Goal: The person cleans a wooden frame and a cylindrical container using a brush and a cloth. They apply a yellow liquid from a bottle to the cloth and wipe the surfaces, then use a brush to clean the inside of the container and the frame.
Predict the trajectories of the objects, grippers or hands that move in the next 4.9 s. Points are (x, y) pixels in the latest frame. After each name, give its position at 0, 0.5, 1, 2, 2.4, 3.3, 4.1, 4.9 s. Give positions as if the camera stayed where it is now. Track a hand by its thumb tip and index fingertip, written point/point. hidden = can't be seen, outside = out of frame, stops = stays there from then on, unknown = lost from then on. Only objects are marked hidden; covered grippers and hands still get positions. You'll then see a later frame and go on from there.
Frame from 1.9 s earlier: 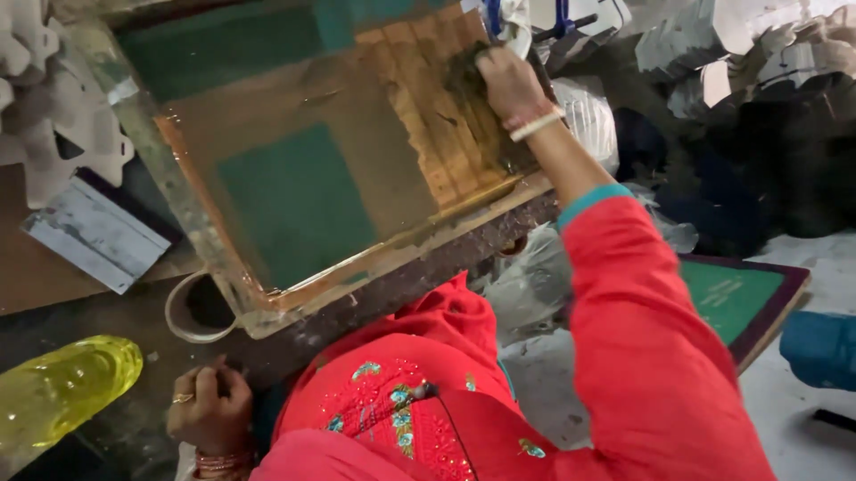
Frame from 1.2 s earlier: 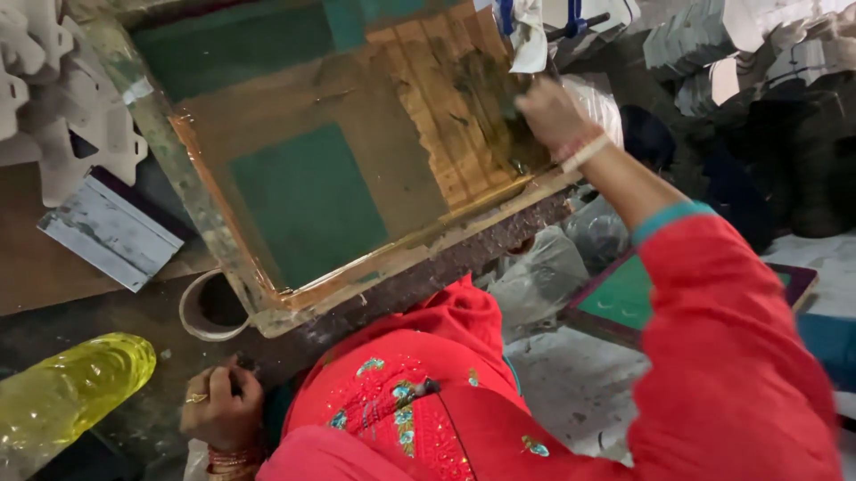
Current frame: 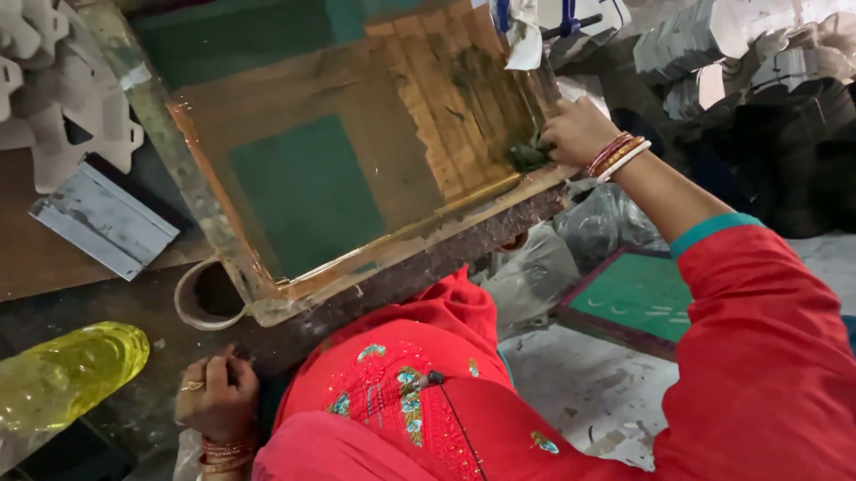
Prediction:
dark ink-soaked rag: (528, 154) (516, 111) (523, 152) (517, 129) (518, 124) (526, 142) (464, 61) (477, 52)
right hand: (554, 149)/(548, 140) (525, 103)/(523, 99) (527, 161)/(546, 152) (531, 128)/(530, 121) (537, 130)/(535, 117) (541, 148)/(535, 143) (477, 40)/(470, 33) (485, 63)/(479, 56)

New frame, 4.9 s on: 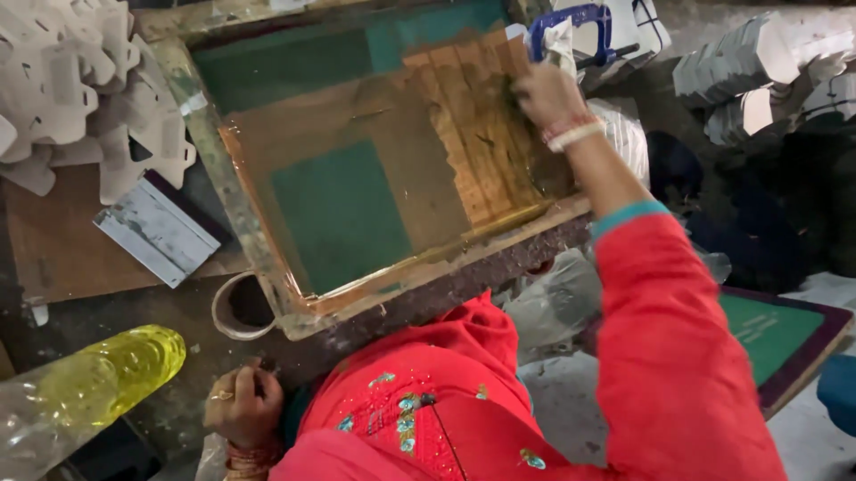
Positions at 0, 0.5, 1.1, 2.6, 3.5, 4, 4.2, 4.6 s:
dark ink-soaked rag: (514, 91) (510, 96) (468, 106) (472, 185) (439, 150) outside outside outside
left hand: (255, 365)/(254, 363) (260, 364)/(257, 368) (258, 366)/(253, 367) (251, 366)/(246, 371) (258, 340)/(246, 338) (265, 311)/(260, 298) (245, 334)/(239, 315) (233, 349)/(228, 354)
right hand: (521, 102)/(515, 95) (522, 105)/(518, 101) (484, 108)/(473, 107) (477, 193)/(469, 178) (433, 167)/(418, 160) outside outside (116, 372)/(85, 382)

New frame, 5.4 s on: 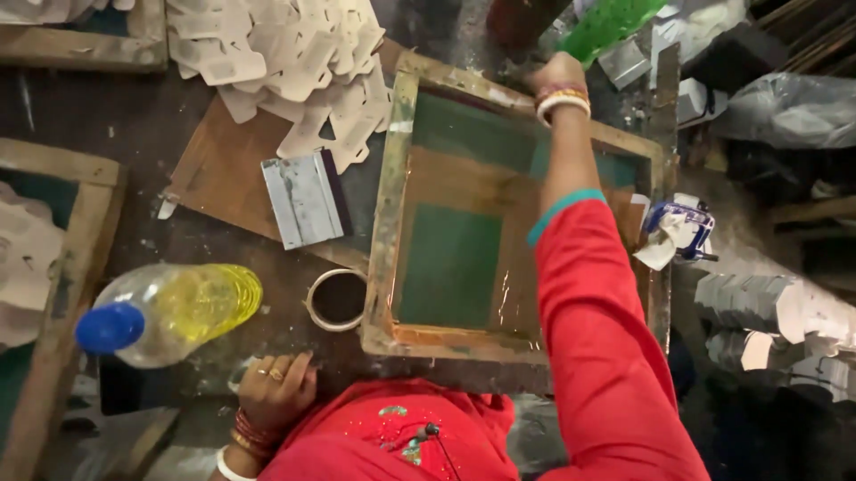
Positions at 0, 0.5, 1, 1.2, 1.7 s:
stained whitish cloth: (527, 72) (513, 153) (474, 282) (488, 304) (487, 259)
right hand: (540, 77)/(541, 69) (547, 162)/(528, 134) (499, 309)/(482, 294) (516, 308)/(499, 296) (492, 277)/(480, 262)

